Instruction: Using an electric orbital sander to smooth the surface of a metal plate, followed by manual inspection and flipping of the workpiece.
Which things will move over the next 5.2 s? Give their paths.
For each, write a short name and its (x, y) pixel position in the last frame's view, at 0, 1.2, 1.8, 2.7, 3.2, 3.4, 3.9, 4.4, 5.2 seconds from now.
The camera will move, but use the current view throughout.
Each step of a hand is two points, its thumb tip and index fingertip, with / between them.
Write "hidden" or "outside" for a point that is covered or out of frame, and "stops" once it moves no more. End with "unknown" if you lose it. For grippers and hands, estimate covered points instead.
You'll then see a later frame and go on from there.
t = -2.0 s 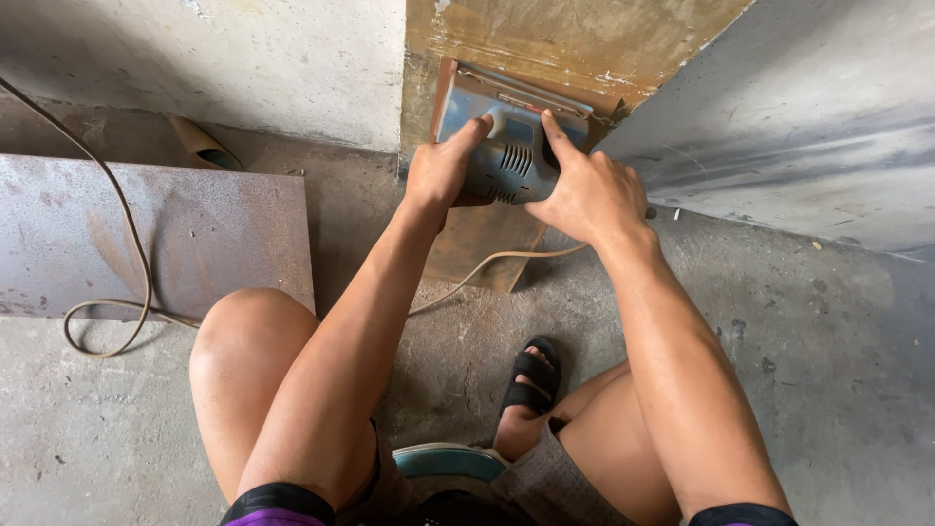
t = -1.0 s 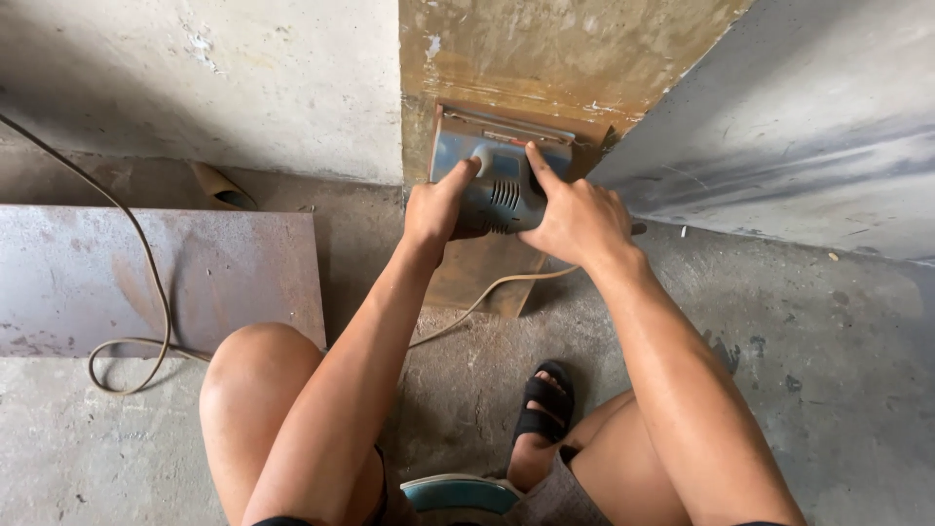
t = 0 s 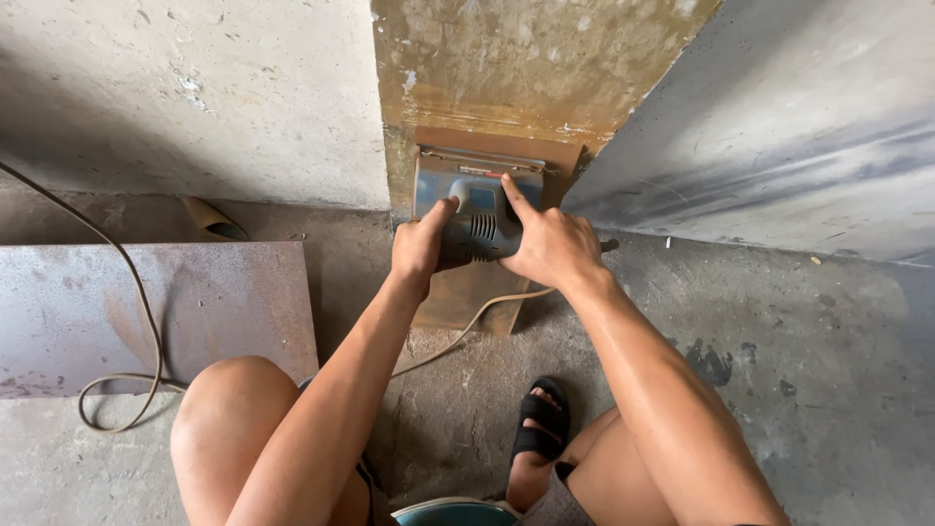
blue-grey electric orbital sander: (478, 209) (472, 206) (468, 246) (494, 205) (513, 205) (516, 219) (508, 240) (503, 229) (514, 234)
left hand: (480, 191)/(466, 229) (451, 193)/(446, 228) (452, 238)/(450, 259) (496, 192)/(481, 224) (511, 190)/(505, 221) (514, 212)/(503, 236) (502, 239)/(493, 257) (493, 221)/(486, 239) (510, 221)/(492, 236)
right hand: (496, 261)/(502, 184) (496, 260)/(504, 178) (497, 295)/(494, 214) (520, 252)/(527, 183) (547, 253)/(552, 184) (555, 269)/(552, 195) (549, 292)/(542, 218) (540, 279)/(536, 205) (547, 285)/(542, 213)

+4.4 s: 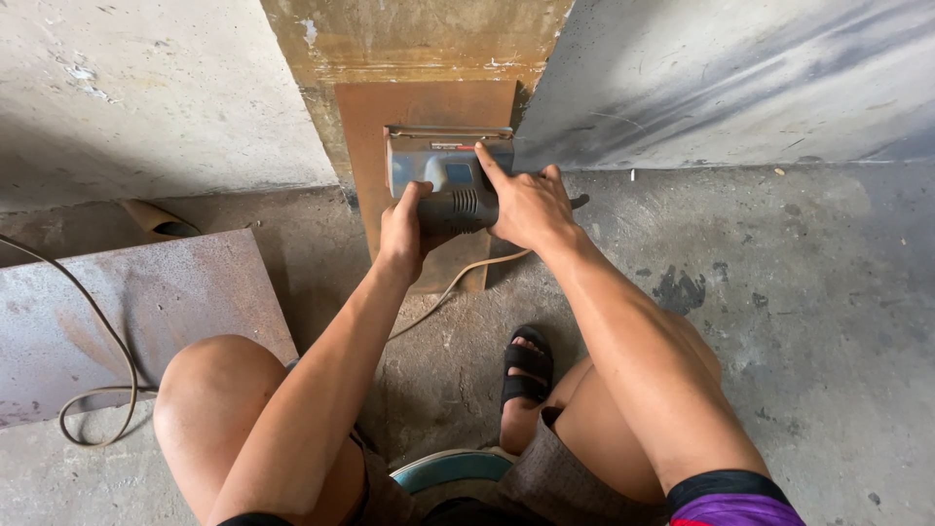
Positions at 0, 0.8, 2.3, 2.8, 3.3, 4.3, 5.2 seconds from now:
blue-grey electric orbital sander: (450, 183) (463, 185) (423, 159) (408, 152) (399, 146) (402, 145) (416, 146)
left hand: (435, 174)/(436, 196) (450, 171)/(441, 192) (373, 152)/(384, 169) (365, 137)/(375, 159) (350, 136)/(371, 158) (354, 132)/(375, 158) (370, 134)/(390, 159)
right hand: (498, 229)/(482, 152) (507, 234)/(490, 159) (464, 209)/(442, 134) (454, 200)/(420, 131) (446, 188)/(411, 121) (450, 192)/(416, 122) (464, 192)/(429, 123)

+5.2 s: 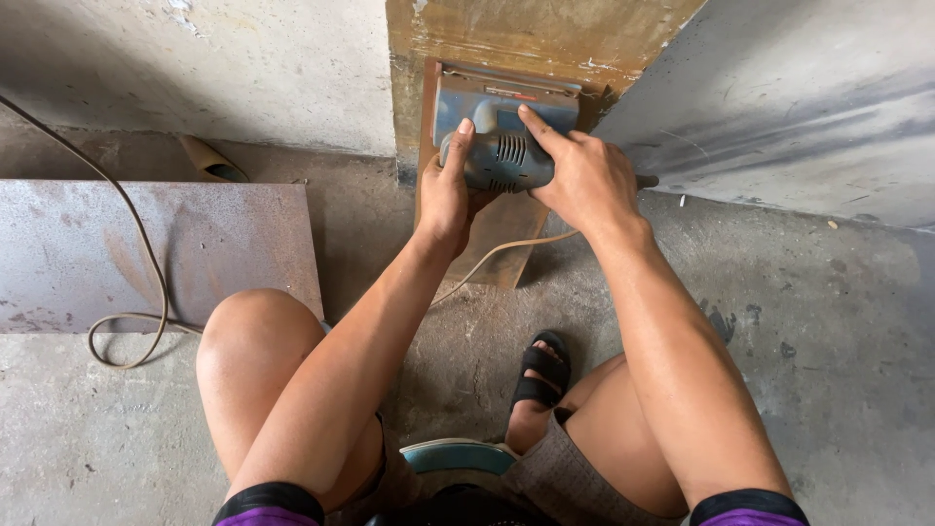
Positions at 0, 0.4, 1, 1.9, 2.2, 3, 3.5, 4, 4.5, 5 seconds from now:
blue-grey electric orbital sander: (503, 133) (519, 138) (549, 143) (482, 138) (499, 140) (517, 147) (485, 138) (522, 138) (482, 132) (489, 153)
left hand: (469, 113)/(471, 141) (484, 119)/(488, 147) (512, 122)/(519, 152) (445, 122)/(455, 148) (464, 119)/(470, 146) (486, 127)/(487, 153) (452, 120)/(453, 146) (493, 118)/(488, 144) (453, 116)/(452, 141) (467, 140)/(464, 161)
right hand: (537, 188)/(519, 113) (551, 190)/(535, 120) (575, 200)/(567, 127) (514, 190)/(496, 119) (530, 196)/(516, 119) (543, 198)/(536, 128) (517, 188)/(501, 120) (548, 191)/(540, 117) (514, 187)/(500, 114) (520, 205)/(508, 128)

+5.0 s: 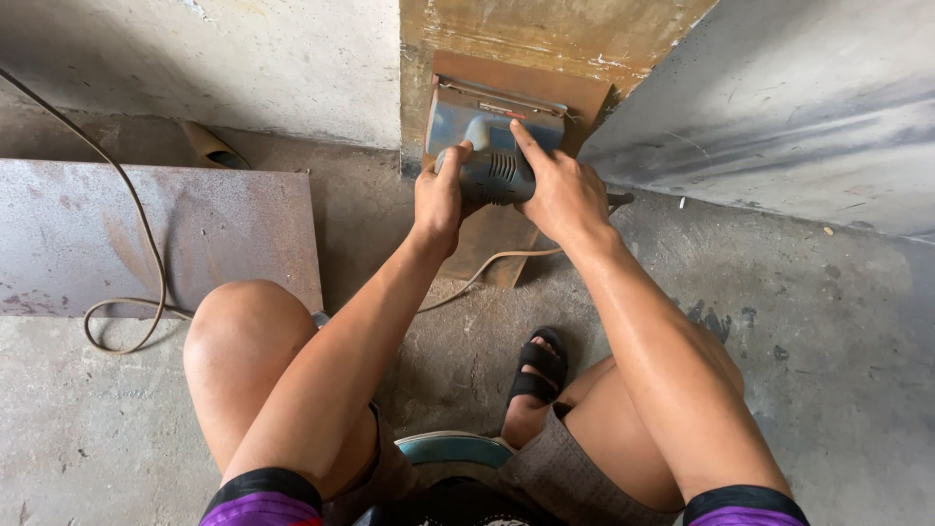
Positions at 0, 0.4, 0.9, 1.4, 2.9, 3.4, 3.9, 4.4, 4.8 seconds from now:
blue-grey electric orbital sander: (495, 148) (506, 139) (494, 156) (494, 141) (482, 178) (477, 185) (476, 195) (478, 202) (482, 190)
left hand: (475, 133)/(469, 155) (492, 124)/(483, 146) (475, 137)/(466, 165) (472, 123)/(467, 152) (458, 166)/(455, 194) (453, 174)/(450, 202) (451, 190)/(447, 215) (457, 191)/(451, 217) (460, 180)/(454, 205)
right hand: (524, 200)/(514, 124) (532, 191)/(535, 115) (520, 207)/(510, 132) (525, 197)/(520, 124) (518, 231)/(499, 158) (512, 237)/(493, 164) (514, 247)/(491, 176) (511, 254)/(494, 185) (514, 241)/(499, 172)

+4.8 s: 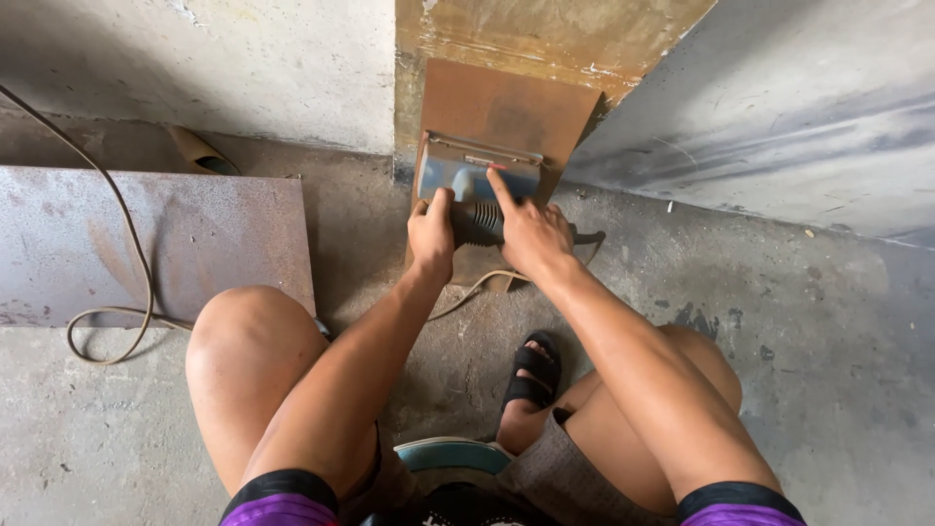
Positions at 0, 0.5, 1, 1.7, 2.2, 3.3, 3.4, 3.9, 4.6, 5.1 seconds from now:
blue-grey electric orbital sander: (478, 193) (477, 195) (481, 181) (485, 156) (479, 162) (476, 164) (481, 142) (484, 147) (483, 164) (475, 163)
left hand: (456, 183)/(450, 208) (456, 188)/(450, 209) (464, 166)/(455, 187) (464, 134)/(461, 162) (452, 142)/(450, 167) (460, 142)/(455, 168) (465, 120)/(460, 148) (467, 125)/(465, 153) (475, 146)/(464, 176) (464, 148)/(455, 177)
right hand: (509, 244)/(494, 175) (504, 247)/(492, 178) (506, 235)/(500, 164) (523, 207)/(503, 132) (513, 213)/(493, 141) (517, 214)/(496, 144) (527, 193)/(509, 118) (525, 194)/(511, 121) (519, 215)/(509, 146) (511, 213)/(501, 143)

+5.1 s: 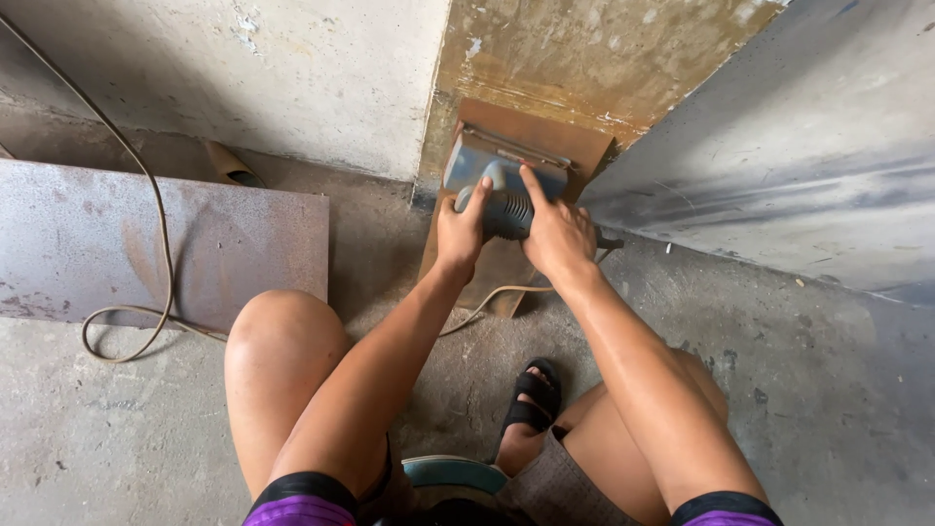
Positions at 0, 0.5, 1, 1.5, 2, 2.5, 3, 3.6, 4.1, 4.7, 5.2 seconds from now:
blue-grey electric orbital sander: (504, 187) (512, 188) (504, 198) (509, 196) (506, 194) (504, 202) (489, 229) (492, 254) (476, 264) (483, 254) (486, 250)
left hand: (499, 171)/(484, 199) (500, 179)/(485, 206) (477, 194)/(465, 225) (487, 194)/(472, 224) (476, 190)/(466, 223) (483, 200)/(458, 226) (482, 229)/(447, 253) (480, 261)/(449, 282) (464, 268)/(435, 289) (472, 257)/(442, 278) (476, 249)/(445, 272)
right hand: (532, 235)/(527, 171) (544, 237)/(538, 173) (533, 247)/(524, 183) (538, 245)/(529, 181) (533, 248)/(531, 184) (533, 255)/(532, 194) (522, 275)/(510, 216) (517, 305)/(501, 245) (497, 314)/(487, 251) (506, 302)/(491, 245) (510, 297)/(492, 239)

